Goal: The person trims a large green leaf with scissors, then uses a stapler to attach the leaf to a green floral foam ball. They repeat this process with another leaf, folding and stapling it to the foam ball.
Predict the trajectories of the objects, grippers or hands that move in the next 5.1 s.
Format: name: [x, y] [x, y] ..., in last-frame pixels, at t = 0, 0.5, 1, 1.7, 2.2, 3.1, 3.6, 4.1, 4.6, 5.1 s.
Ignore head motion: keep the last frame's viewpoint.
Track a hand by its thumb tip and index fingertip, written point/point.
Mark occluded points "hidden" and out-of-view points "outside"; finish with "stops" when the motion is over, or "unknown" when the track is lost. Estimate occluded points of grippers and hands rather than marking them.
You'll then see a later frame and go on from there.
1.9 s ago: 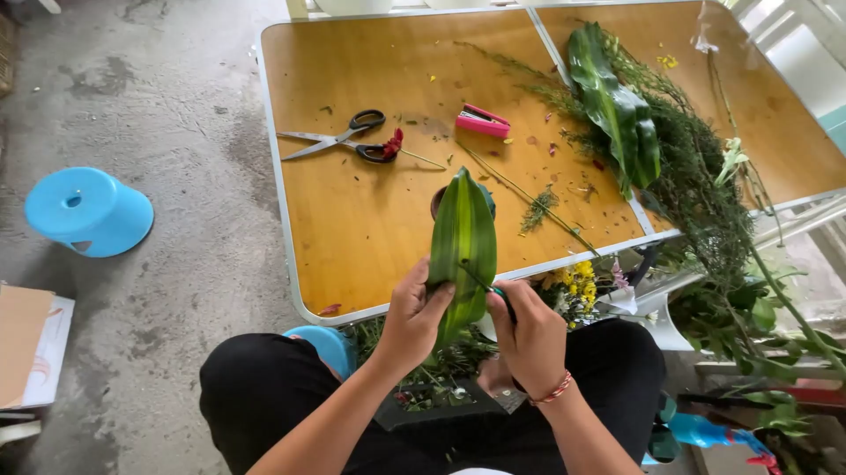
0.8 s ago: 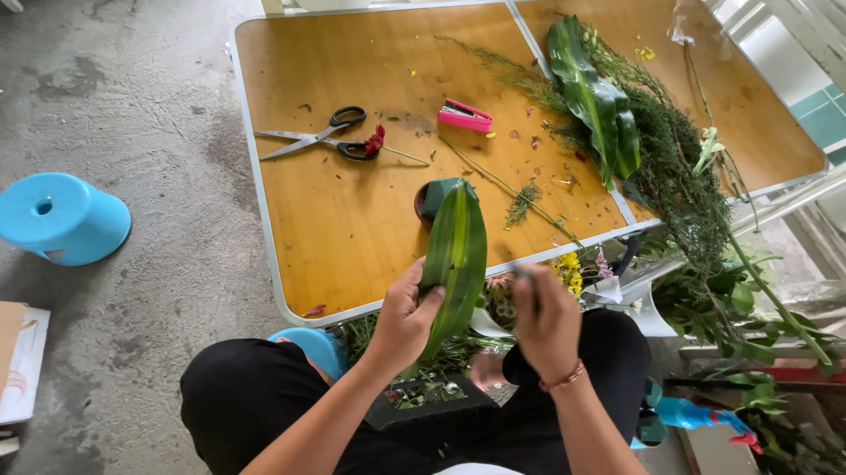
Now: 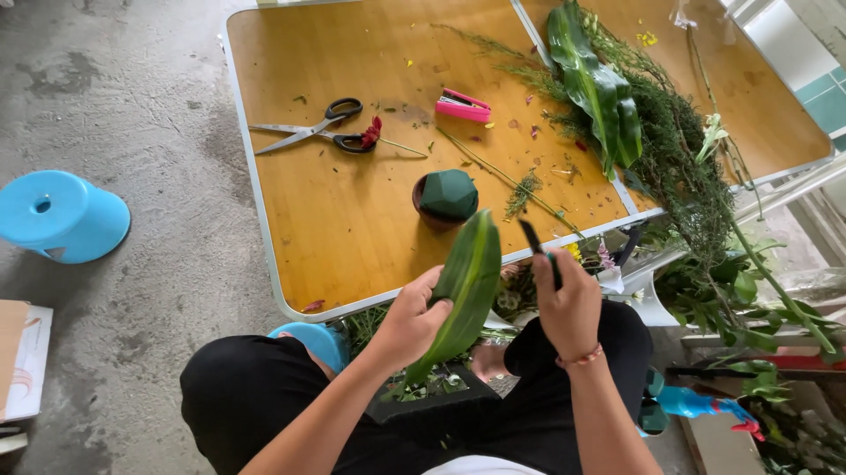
large green striped leaf: [464, 290] [477, 286] [475, 279] [457, 264] [472, 262] [466, 277] [461, 277] [460, 284] [452, 293] [451, 299]
green-handled utility knife: [547, 261] [546, 274] [530, 281] [460, 284] [454, 284] [467, 285] [473, 282] [480, 281] [488, 281] [500, 289]
left hand: [451, 307]/[468, 272] [451, 304]/[469, 271] [460, 289]/[471, 279] [434, 279]/[443, 273] [449, 288]/[456, 271] [442, 287]/[450, 277] [441, 285]/[449, 274] [442, 288]/[450, 276] [429, 284]/[440, 274] [435, 275]/[438, 264]
right hand: [537, 258]/[537, 264] [528, 272]/[531, 273] [516, 275]/[495, 279] [453, 306]/[460, 282] [457, 296]/[463, 290] [467, 294]/[472, 292] [473, 291]/[480, 290] [486, 291]/[482, 287] [493, 284]/[487, 282] [473, 281]/[469, 285]

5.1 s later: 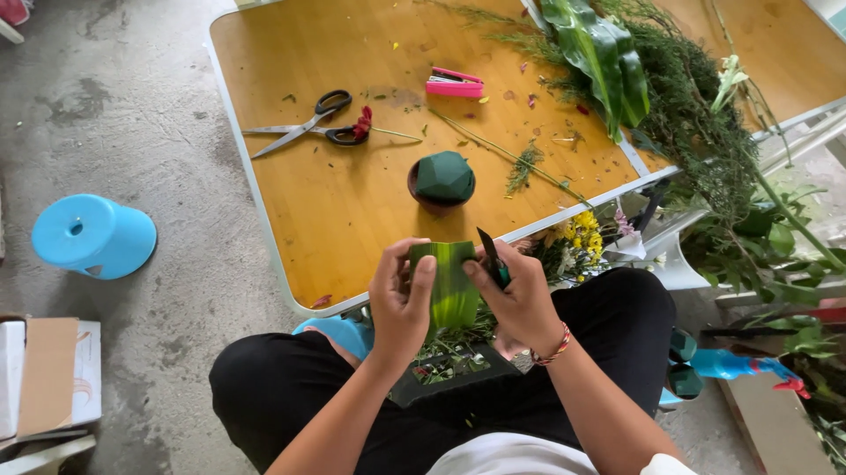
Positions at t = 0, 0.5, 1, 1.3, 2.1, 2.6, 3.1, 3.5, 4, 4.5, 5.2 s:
large green striped leaf: [448, 282] [438, 275] [420, 282] [423, 286] [439, 284] [437, 279] [437, 279] [440, 275] [454, 293] [464, 314] [479, 312]
green-handled utility knife: [498, 268] [504, 259] [446, 267] [445, 267] [456, 263] [462, 261] [475, 278] [485, 292] [495, 289] [506, 283] [515, 283]
left hand: [428, 260]/[432, 248] [434, 253]/[433, 253] [434, 262]/[439, 260] [437, 263]/[439, 258] [429, 263]/[434, 258] [429, 261]/[432, 256] [428, 259]/[432, 255] [439, 260]/[438, 254] [458, 274]/[446, 234] [443, 204]/[431, 135] [445, 196]/[435, 153]
right hand: [470, 262]/[467, 267] [469, 257]/[479, 245] [446, 279]/[455, 266] [451, 280]/[457, 271] [457, 271]/[463, 272] [465, 268]/[455, 265] [474, 272]/[457, 283] [447, 291]/[454, 263] [468, 285]/[465, 303] [482, 282]/[488, 305] [494, 284]/[499, 300]

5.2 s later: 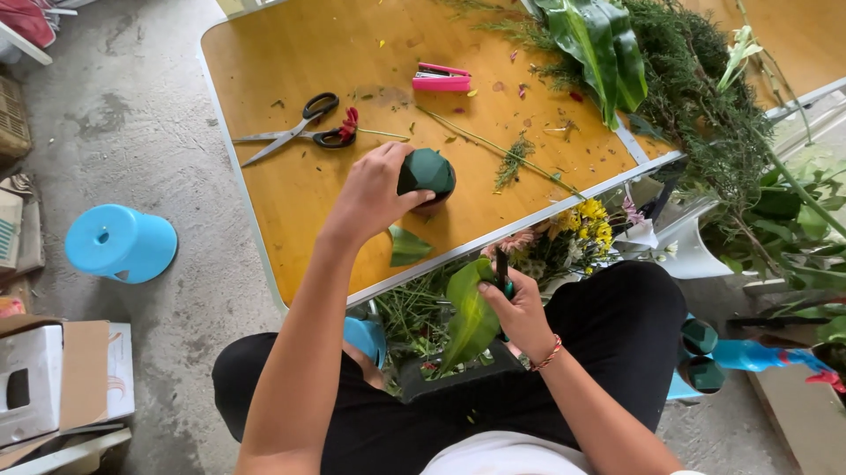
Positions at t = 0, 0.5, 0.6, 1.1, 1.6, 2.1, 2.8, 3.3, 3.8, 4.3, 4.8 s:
large green striped leaf: [471, 311] [473, 311] [473, 310] [438, 269] [434, 274] [436, 273] [384, 251] [368, 240] [327, 217] stops
green-handled utility knife: [504, 282] [505, 286] [508, 286] [472, 259] [468, 255] [477, 265] [501, 254] [495, 260] [485, 234] [464, 276] [406, 257]
small brown pot with green floral foam: [426, 178] [421, 182] [421, 182] [421, 182] [421, 182] [421, 182] [421, 182] [421, 182] [427, 182] [332, 232] [340, 230]
left hand: [425, 198]/[414, 155] [432, 210]/[403, 149] [466, 270]/[463, 223] [424, 249]/[415, 240] [417, 259]/[410, 251] [420, 260]/[414, 253] [327, 228]/[328, 230] [336, 212]/[274, 176] [438, 212]/[408, 146] [306, 278]/[340, 189] [299, 241]/[353, 200]
right hand: [482, 284]/[487, 300] [482, 286]/[487, 304] [481, 286]/[486, 302] [469, 224]/[470, 224] [459, 217]/[459, 213] [463, 227]/[465, 223] [490, 214]/[495, 211] [473, 249]/[481, 232] [462, 204]/[455, 190] [467, 272]/[442, 255] [413, 267]/[410, 253]

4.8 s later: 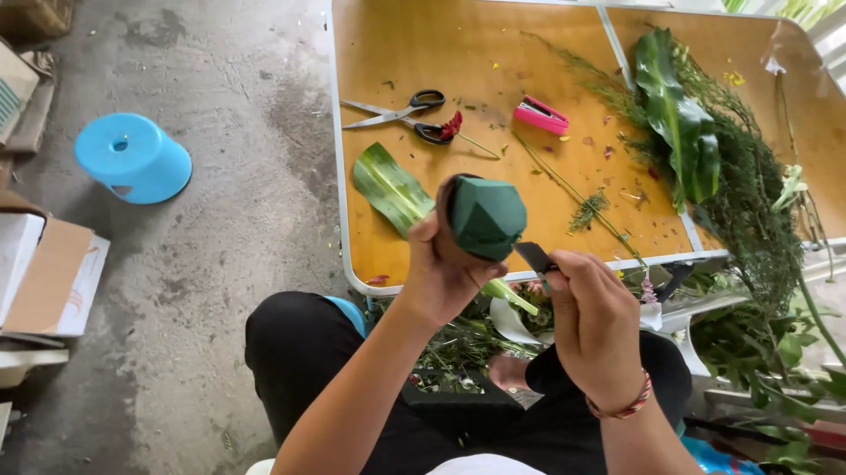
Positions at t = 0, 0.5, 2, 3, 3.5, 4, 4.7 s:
green-handled utility knife: [546, 265] [529, 266] [516, 267] [543, 280] [508, 276] [521, 298] [535, 276]
small brown pot with green floral foam: [478, 220] [485, 227] [480, 227] [489, 233] [486, 235] [481, 233] [499, 246]
left hand: [439, 217]/[485, 197] [451, 221]/[479, 195] [446, 218]/[473, 207] [451, 220]/[511, 226] [451, 228]/[480, 201] [445, 233]/[475, 206] [461, 225]/[518, 246]
right hand: [555, 277]/[548, 263] [537, 277]/[535, 267] [513, 273]/[513, 273] [553, 289]/[550, 281] [513, 288]/[521, 284] [519, 305]/[520, 305] [542, 284]/[543, 269]

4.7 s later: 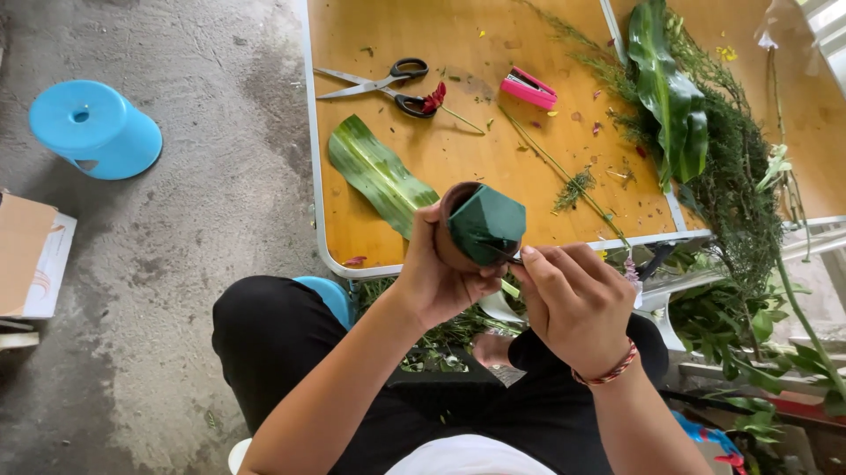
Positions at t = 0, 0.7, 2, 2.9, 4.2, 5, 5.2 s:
green-handled utility knife: [516, 259] [505, 261] [508, 275] [524, 291] [514, 261] [534, 295] [522, 278]
left hand: [441, 205]/[500, 227] [441, 201]/[483, 229] [448, 208]/[483, 208] [436, 218]/[466, 190] [438, 198]/[468, 211] [431, 219]/[458, 183] [437, 216]/[468, 178]
right hand: [523, 266]/[525, 251] [510, 268]/[516, 269] [513, 284]/[517, 275] [517, 302]/[528, 294] [519, 273]/[514, 267] [536, 302]/[541, 293] [524, 287]/[531, 275]

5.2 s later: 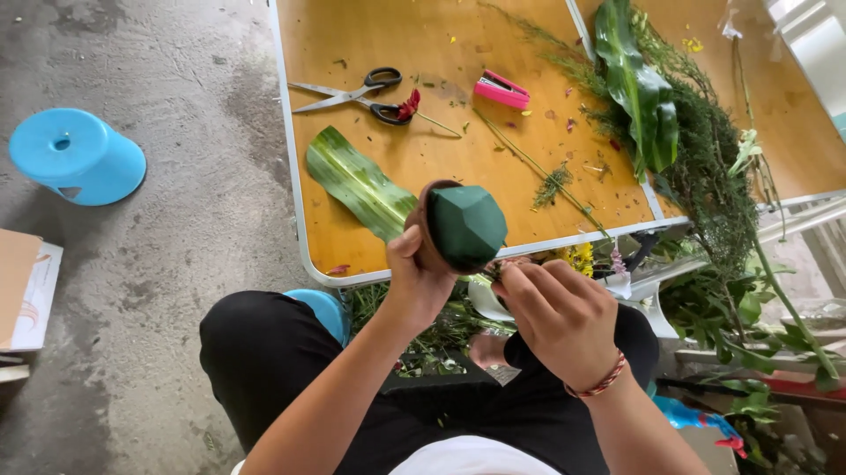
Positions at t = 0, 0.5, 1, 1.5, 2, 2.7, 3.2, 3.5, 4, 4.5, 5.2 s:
green-handled utility knife: [497, 274] [482, 277] [516, 326] [549, 328] [525, 289] [514, 280] [542, 295] [535, 295] [502, 306] [487, 297] [494, 320]
small brown pot with green floral foam: [459, 227] [455, 233] [439, 191] [452, 221] [465, 234] [475, 235] [454, 220] [466, 223] [450, 226] [451, 230] [443, 221]
left hand: [413, 219]/[441, 181] [415, 233]/[433, 202] [446, 240]/[418, 167] [478, 260]/[434, 185] [487, 272]/[452, 194] [491, 273]/[459, 199] [485, 249]/[432, 182] [494, 259]/[445, 188] [472, 249]/[411, 197] [480, 248]/[417, 199] [472, 243]/[406, 193]
right hand: [499, 283]/[505, 271] [485, 287]/[480, 278] [522, 294]/[510, 296] [571, 297]/[557, 287] [520, 299]/[527, 279] [516, 294]/[510, 275] [536, 304]/[532, 292] [533, 299]/[518, 284] [496, 320]/[497, 291] [490, 317]/[481, 279] [488, 331]/[484, 302]

